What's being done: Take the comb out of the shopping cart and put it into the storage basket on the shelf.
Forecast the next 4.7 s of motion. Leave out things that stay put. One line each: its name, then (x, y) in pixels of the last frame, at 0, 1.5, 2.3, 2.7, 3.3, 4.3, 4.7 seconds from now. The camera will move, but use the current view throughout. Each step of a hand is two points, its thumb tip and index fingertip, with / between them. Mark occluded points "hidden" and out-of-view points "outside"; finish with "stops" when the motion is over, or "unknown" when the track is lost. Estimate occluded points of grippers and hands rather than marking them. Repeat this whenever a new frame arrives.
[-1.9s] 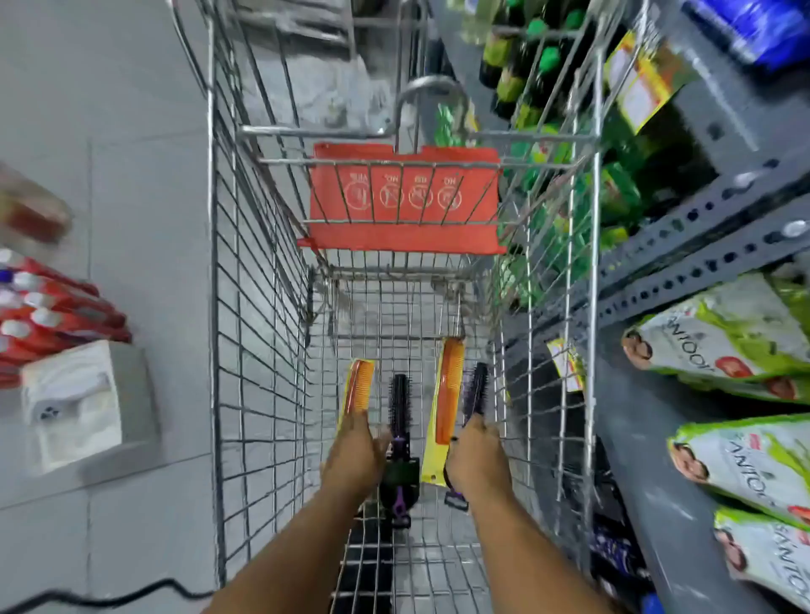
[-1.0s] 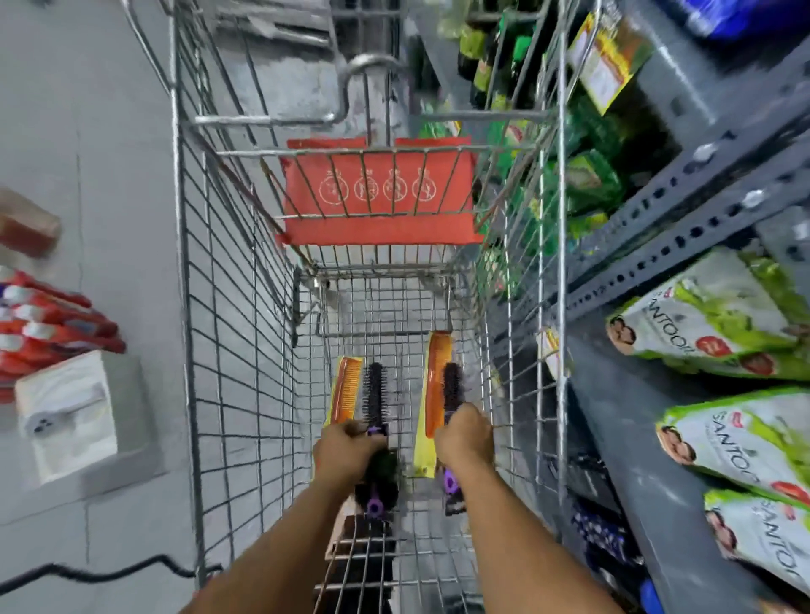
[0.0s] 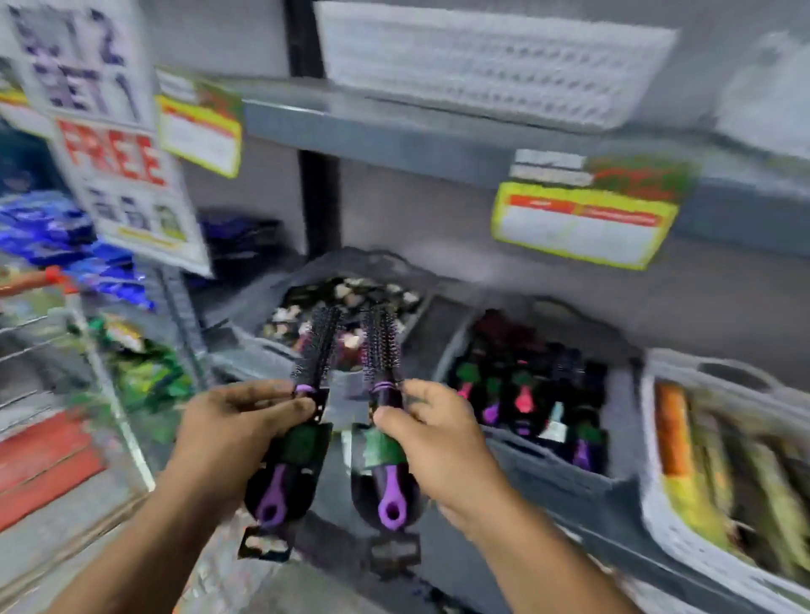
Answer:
black and purple round hairbrush: (300, 420) (513, 382) hidden hidden hidden hidden hidden
black and purple round hairbrush: (385, 420) (585, 400) hidden hidden hidden hidden hidden
orange comb in yellow packet: outside outside outside outside outside outside (242, 523)
orange comb in yellow packet: outside outside outside outside outside (129, 565) (306, 493)
left hand: (314, 412)/(307, 397) (513, 371)/(505, 374) (67, 472)/(67, 454) outside outside outside (173, 513)/(183, 510)
right hand: (376, 413)/(370, 393) (571, 422)/(603, 384) (222, 411)/(222, 374) (33, 568)/(37, 529) outside/(181, 613) (101, 588)/(87, 597) (292, 530)/(274, 523)

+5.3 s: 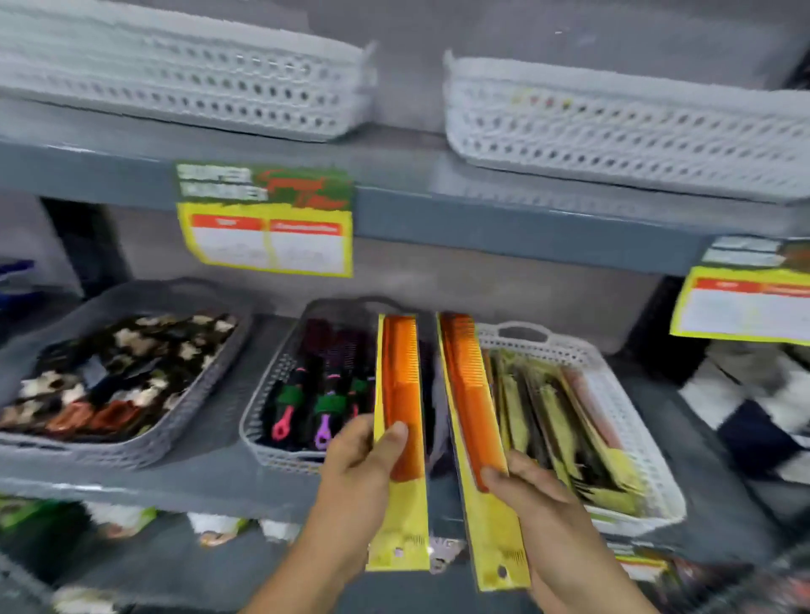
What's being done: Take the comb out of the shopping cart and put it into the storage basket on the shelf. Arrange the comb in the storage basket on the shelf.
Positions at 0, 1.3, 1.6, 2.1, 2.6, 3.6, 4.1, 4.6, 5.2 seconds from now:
black and purple round hairbrush: (332, 395) (332, 395) (332, 395) (332, 395) (332, 395) (343, 377) (340, 380) (346, 372) (346, 372)
black and purple round hairbrush: hidden (409, 399) (409, 399) (409, 399) (409, 399) (413, 379) (421, 377) (427, 383) (427, 383)
orange comb in yellow packet: (400, 441) (518, 411) (524, 415) (527, 417) (534, 423) stops
orange comb in yellow packet: (481, 446) (580, 421) (578, 424) (577, 423) (574, 427) stops
left hand: (401, 421)/(416, 438) (520, 406)/(489, 398) (529, 414)/(493, 391) (531, 408)/(505, 405) (532, 411)/(499, 392) (374, 374)/(358, 380) (394, 382)/(371, 383) (307, 373)/(295, 339) (337, 398)/(342, 365)
right hand: (475, 478)/(467, 482) (569, 451)/(580, 431) (574, 460)/(575, 441) (578, 454)/(571, 433) (582, 449)/(575, 428) (411, 396)/(404, 387) (418, 391)/(421, 388) (350, 397)/(375, 365) (352, 416)/(354, 375)

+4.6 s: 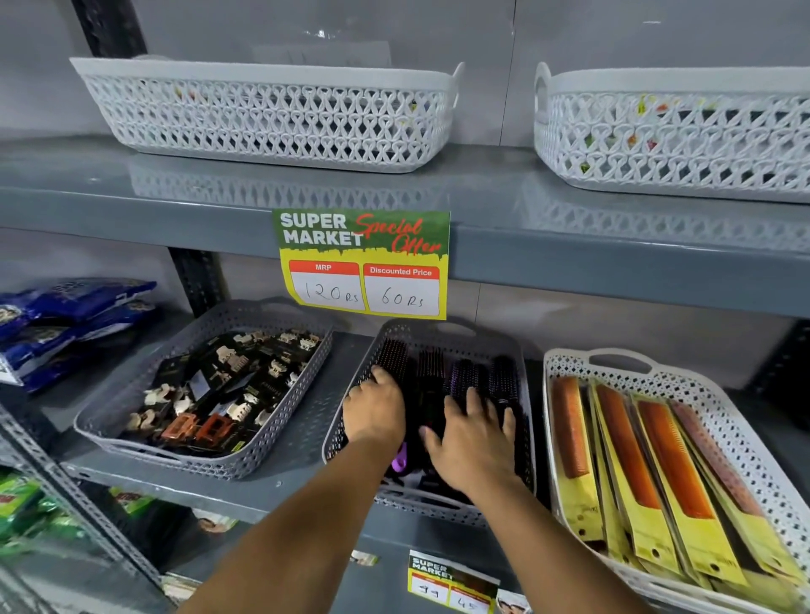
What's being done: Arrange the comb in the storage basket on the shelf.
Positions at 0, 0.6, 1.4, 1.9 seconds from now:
left hand: (381, 398)/(369, 363) (410, 424)/(415, 390) (488, 399)/(481, 369) (613, 485)/(599, 439)
right hand: (424, 427)/(449, 393) (427, 447)/(428, 402) (580, 413)/(564, 382) (664, 473)/(659, 438)

